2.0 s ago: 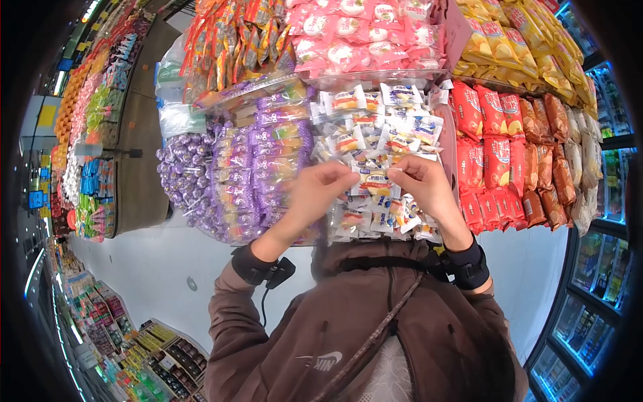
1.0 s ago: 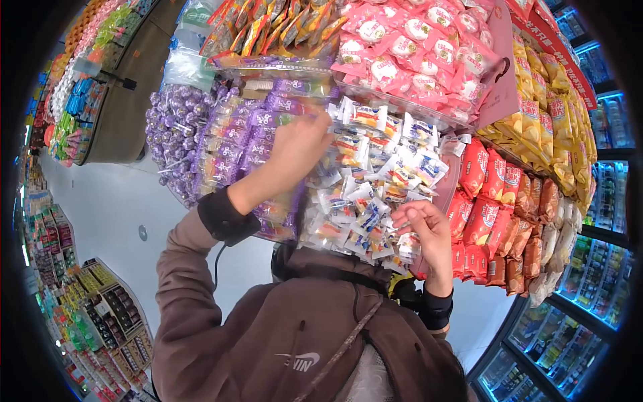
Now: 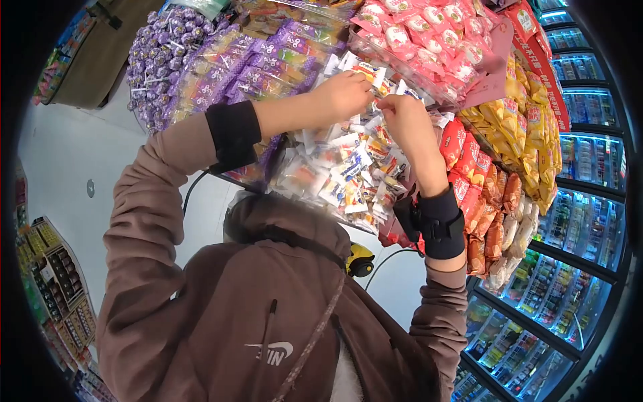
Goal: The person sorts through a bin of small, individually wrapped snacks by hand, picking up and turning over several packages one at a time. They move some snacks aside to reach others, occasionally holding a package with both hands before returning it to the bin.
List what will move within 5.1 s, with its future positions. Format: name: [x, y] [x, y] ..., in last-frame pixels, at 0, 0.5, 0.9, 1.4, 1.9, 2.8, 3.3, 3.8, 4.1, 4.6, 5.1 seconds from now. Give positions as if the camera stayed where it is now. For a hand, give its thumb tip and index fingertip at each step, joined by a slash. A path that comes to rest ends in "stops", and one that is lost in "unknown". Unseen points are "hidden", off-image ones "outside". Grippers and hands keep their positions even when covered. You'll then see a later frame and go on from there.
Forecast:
left hand: [359, 110]/[367, 100] [354, 105]/[361, 100] [352, 103]/[357, 104] [349, 107]/[358, 99] [353, 102]/[353, 90] [347, 134]/[342, 139] [342, 139]/[339, 138] [326, 151]/[333, 151] [324, 153]/[333, 155] [334, 171]/[344, 173] [328, 154]/[340, 149]
right hand: [389, 108]/[384, 102] [384, 108]/[384, 111] [381, 110]/[381, 110] [382, 104]/[384, 103] [389, 104]/[394, 102] [376, 144]/[383, 150] [374, 144]/[378, 152] [376, 153]/[376, 151] [373, 154]/[373, 150] [365, 152]/[361, 143] [363, 150]/[365, 140]

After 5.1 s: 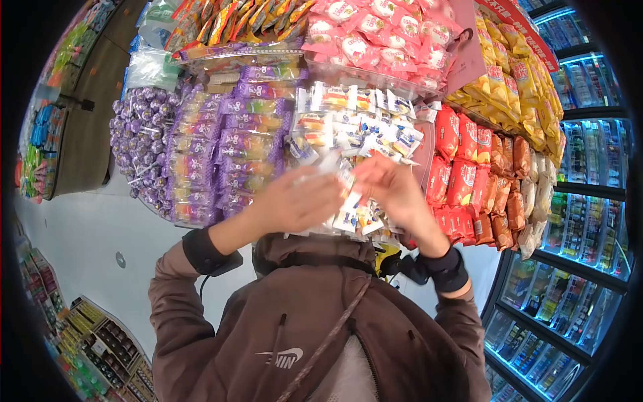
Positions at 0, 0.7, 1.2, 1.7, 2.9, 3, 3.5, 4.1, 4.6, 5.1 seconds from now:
white snack packet with orange cake picture: [342, 178] [367, 102] stops
white snack packet with blue label: hidden hidden hidden hidden [332, 176] [342, 173] [338, 185] [345, 181] stops
left hand: [324, 201]/[333, 196] [292, 166]/[297, 154] [295, 168]/[300, 155] [310, 171]/[316, 159] [343, 189]/[350, 153] [342, 191]/[344, 150] [336, 205]/[342, 161] [329, 176]/[333, 172] [324, 177]/[323, 178] [324, 177]/[324, 178]
right hand: [357, 186]/[355, 175] [373, 115]/[370, 108] [403, 103]/[407, 98] [387, 126]/[384, 121] [390, 168]/[390, 167] [386, 170]/[384, 167] [358, 193]/[362, 191] [365, 184]/[364, 175] [364, 186]/[362, 182] [358, 187]/[356, 179]

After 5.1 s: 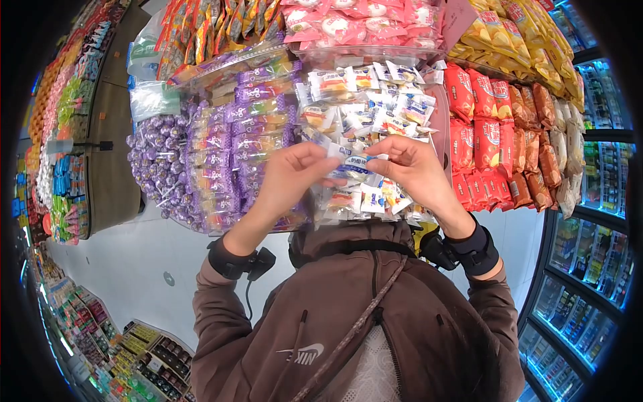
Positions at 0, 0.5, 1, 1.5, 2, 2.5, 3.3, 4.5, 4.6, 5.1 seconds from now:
white snack packet with blue label: [354, 164] [354, 166] [355, 176] [400, 80] [399, 74] hidden hidden hidden hidden hidden
white snack packet with red and yellow picture: hidden hidden hidden hidden hidden hidden [343, 153] [362, 83] [361, 83] [360, 76]
left hand: [332, 162]/[333, 163] [335, 162]/[335, 166] [342, 179]/[336, 181] [336, 173]/[337, 161] [328, 173]/[328, 161] [327, 171]/[328, 160] [316, 155]/[328, 151] [309, 165]/[315, 150] stops
right hand: [370, 165]/[367, 158] [371, 166]/[370, 164] [362, 179]/[364, 171] [410, 81]/[412, 73] [400, 98]/[399, 91] [367, 97]/[365, 87] [380, 193]/[372, 183] [373, 90]/[377, 82] [371, 91]/[375, 84] [373, 83]/[370, 76]

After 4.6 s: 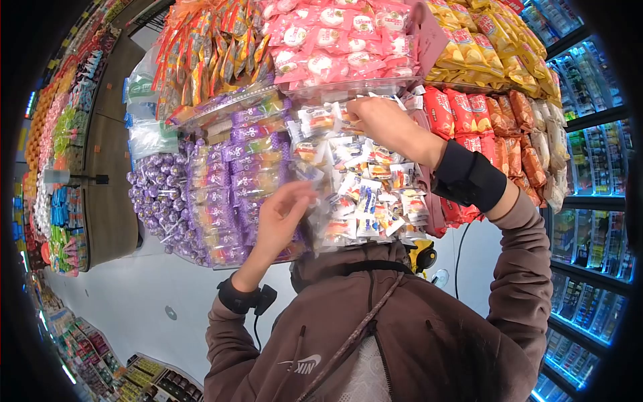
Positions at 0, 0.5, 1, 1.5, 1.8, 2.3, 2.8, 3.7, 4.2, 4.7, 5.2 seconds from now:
white and blue snack packet: hidden hidden hidden hidden hidden [430, 135] [405, 173] [388, 168] [387, 185] [383, 175] [375, 194]
left hand: [306, 199]/[309, 184] [308, 199]/[312, 184] [364, 152]/[367, 142] [398, 141]/[410, 131] [402, 142]/[415, 130] [424, 151]/[431, 121] [392, 193]/[399, 151] [374, 177]/[363, 185] [375, 187]/[373, 179] [360, 172]/[359, 177] [358, 194]/[358, 194]
right hand: [356, 124]/[360, 117] [358, 117]/[355, 111] [411, 196]/[413, 189] [418, 201]/[420, 193] [426, 194]/[427, 186] [451, 167]/[449, 161] [419, 176]/[426, 177] [405, 170]/[409, 171] [395, 177]/[393, 171] [397, 167]/[395, 170] [389, 196]/[387, 190]

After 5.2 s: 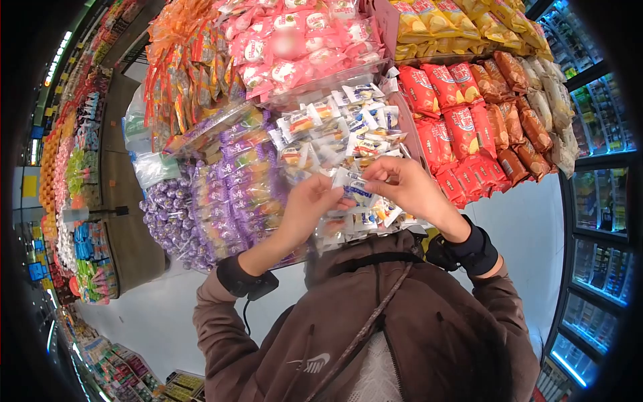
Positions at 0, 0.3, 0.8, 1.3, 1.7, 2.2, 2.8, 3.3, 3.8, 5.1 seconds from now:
white and blue snack packet: [355, 187] [368, 111] [368, 102] [370, 98] hidden hidden hidden hidden hidden hidden
white snack packet with dark blue print: hidden hidden hidden hidden hidden hidden hidden [378, 97] [367, 110] [373, 109]
left hand: [338, 190]/[339, 190] [328, 194]/[331, 188] [313, 198]/[316, 194] [336, 173]/[335, 161] [362, 131]/[363, 113] [363, 132]/[365, 118] [365, 133]/[364, 122] [360, 131]/[360, 116] [346, 118]/[349, 117] [362, 128]/[367, 118]
right hand: [368, 188]/[367, 181] [386, 117]/[387, 110] [385, 114]/[384, 112] [387, 100]/[387, 99] [384, 105]/[383, 104] [380, 101]/[378, 100] [380, 104]/[379, 103] [391, 87]/[395, 84] [388, 103]/[396, 104] [389, 102]/[387, 100]

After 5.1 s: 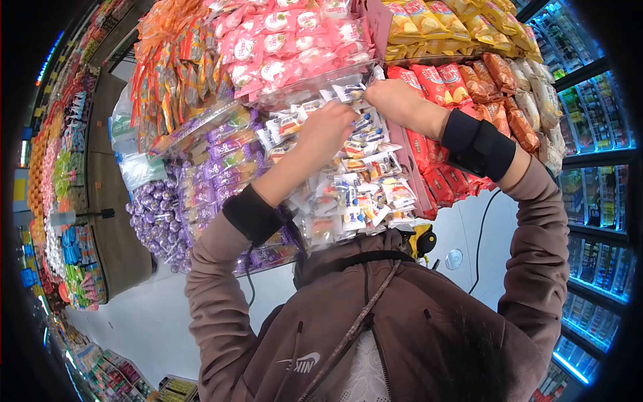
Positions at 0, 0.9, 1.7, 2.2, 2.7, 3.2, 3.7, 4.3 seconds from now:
left hand: [351, 128]/[356, 117] [339, 116]/[338, 109] [266, 113]/[266, 104] [247, 143]/[246, 137] [278, 162]/[280, 144] [277, 161]/[280, 142] [297, 118]/[295, 100] [285, 152]/[289, 140]
right hand: [378, 102]/[375, 100] [388, 107]/[386, 105] [372, 106]/[367, 99] [374, 117]/[371, 112] [370, 183]/[369, 176] [365, 175]/[363, 169] [365, 169]/[361, 163] [367, 167]/[365, 164]

